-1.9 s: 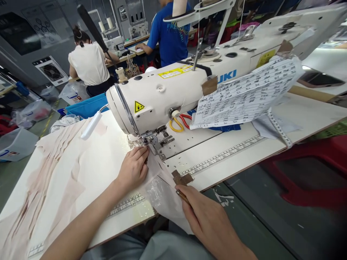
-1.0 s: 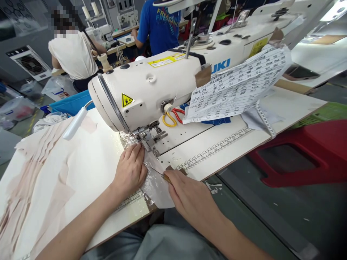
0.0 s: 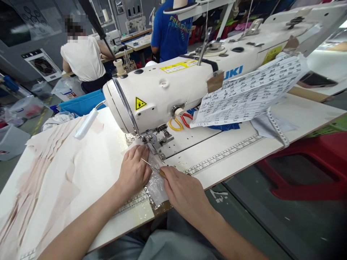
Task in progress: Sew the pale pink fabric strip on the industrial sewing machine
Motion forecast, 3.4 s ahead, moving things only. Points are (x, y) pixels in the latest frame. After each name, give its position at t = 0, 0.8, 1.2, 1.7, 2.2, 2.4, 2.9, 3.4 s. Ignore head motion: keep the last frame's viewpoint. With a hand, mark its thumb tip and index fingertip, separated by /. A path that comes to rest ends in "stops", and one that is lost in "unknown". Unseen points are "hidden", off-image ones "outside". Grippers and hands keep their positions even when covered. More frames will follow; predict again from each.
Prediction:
wooden-handled awl: (159, 172) (169, 173) (180, 169) (181, 170) (181, 170) (179, 169) (157, 174) (150, 165)
pale pink fabric strip: (155, 179) (156, 169) (158, 167) (158, 165) (159, 164) (159, 163) (128, 140) (127, 138)
left hand: (148, 162)/(150, 149) (149, 164)/(151, 151) (150, 166)/(152, 153) (149, 167)/(152, 154) (152, 168)/(152, 154) (151, 165)/(151, 152) (146, 159)/(148, 148) (143, 157)/(146, 147)
right hand: (169, 177)/(162, 176) (174, 177)/(167, 174) (180, 173)/(176, 172) (181, 173)/(176, 171) (179, 173)/(175, 169) (178, 172)/(173, 160) (153, 169)/(149, 166) (153, 167)/(149, 162)

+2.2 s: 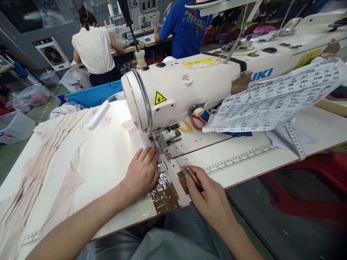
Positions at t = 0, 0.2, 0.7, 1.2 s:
wooden-handled awl: (189, 172) (188, 171) (164, 173) (156, 164)
pale pink fabric strip: (165, 163) (165, 163) (136, 136) (135, 134)
left hand: (158, 166)/(159, 152) (157, 164)/(157, 150) (153, 156)/(155, 146) (149, 154)/(153, 145)
right hand: (187, 175)/(183, 170) (186, 173)/(182, 161) (160, 168)/(156, 165) (159, 166)/(155, 161)

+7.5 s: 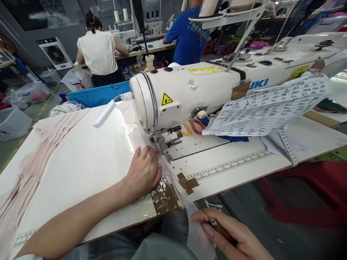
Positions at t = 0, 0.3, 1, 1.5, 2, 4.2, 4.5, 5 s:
wooden-handled awl: hidden (203, 210) (195, 210) (193, 205) (188, 205) hidden (180, 170) (165, 156)
pale pink fabric strip: (178, 191) (176, 186) (172, 183) (170, 180) (163, 176) (133, 127) hidden hidden
pale pink fabric strip: hidden hidden hidden hidden hidden (158, 204) (168, 177) (162, 176)
left hand: (161, 165)/(159, 155) (153, 160)/(157, 153) (153, 159)/(155, 150) (151, 154)/(153, 146) (153, 157)/(155, 148) (148, 146)/(151, 147) (152, 145)/(151, 147) (152, 144)/(152, 146)

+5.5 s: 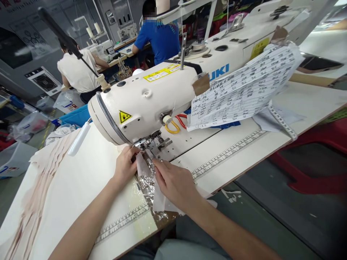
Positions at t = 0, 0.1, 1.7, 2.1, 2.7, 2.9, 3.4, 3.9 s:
wooden-handled awl: (154, 163) (153, 162) hidden hidden hidden (186, 206) (181, 194) (171, 183)
pale pink fabric strip: (156, 185) (156, 185) (170, 193) (177, 198) (171, 202) (171, 203) (169, 200) (164, 198)
left hand: (140, 154)/(140, 154) (140, 154)/(140, 154) (143, 164)/(150, 157) (140, 167)/(149, 157) (141, 167)/(148, 157) (142, 165)/(147, 156) (140, 164)/(148, 159) (138, 161)/(147, 156)

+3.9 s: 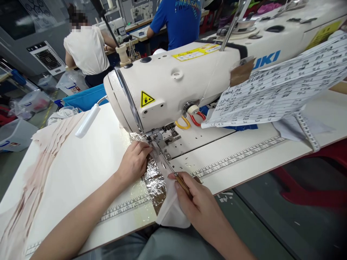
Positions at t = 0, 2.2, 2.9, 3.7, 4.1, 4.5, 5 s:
wooden-handled awl: (178, 178) (167, 168) (162, 158) (161, 155) (160, 155) (166, 164) (185, 197)
pale pink fabric strip: hidden (155, 176) (153, 172) (153, 172) (152, 170) (155, 178) (164, 190)
left hand: (144, 152)/(154, 148) (144, 145)/(147, 144) (144, 144)/(148, 147) (147, 145)/(148, 144) (146, 143)/(145, 146) (142, 148)/(153, 148) (150, 160)/(156, 149)
right hand: (177, 181)/(171, 183) (166, 174)/(164, 164) (168, 163)/(160, 156) (164, 163)/(160, 155) (164, 162)/(160, 155) (170, 169)/(166, 163) (194, 201)/(182, 193)

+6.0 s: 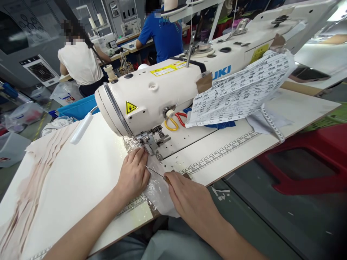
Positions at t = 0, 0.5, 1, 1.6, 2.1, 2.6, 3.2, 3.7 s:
wooden-handled awl: (164, 178) (160, 176) (155, 170) (155, 171) (173, 169) (174, 170) (176, 170) (168, 168)
pale pink fabric strip: (157, 186) (158, 187) (152, 180) (151, 174) (158, 170) (158, 168) (158, 168) (156, 166)
right hand: (174, 183)/(167, 181) (171, 181)/(163, 179) (163, 175)/(157, 172) (162, 178)/(157, 176) (174, 172)/(168, 169) (174, 172)/(169, 170) (174, 172)/(170, 170) (169, 171)/(163, 163)

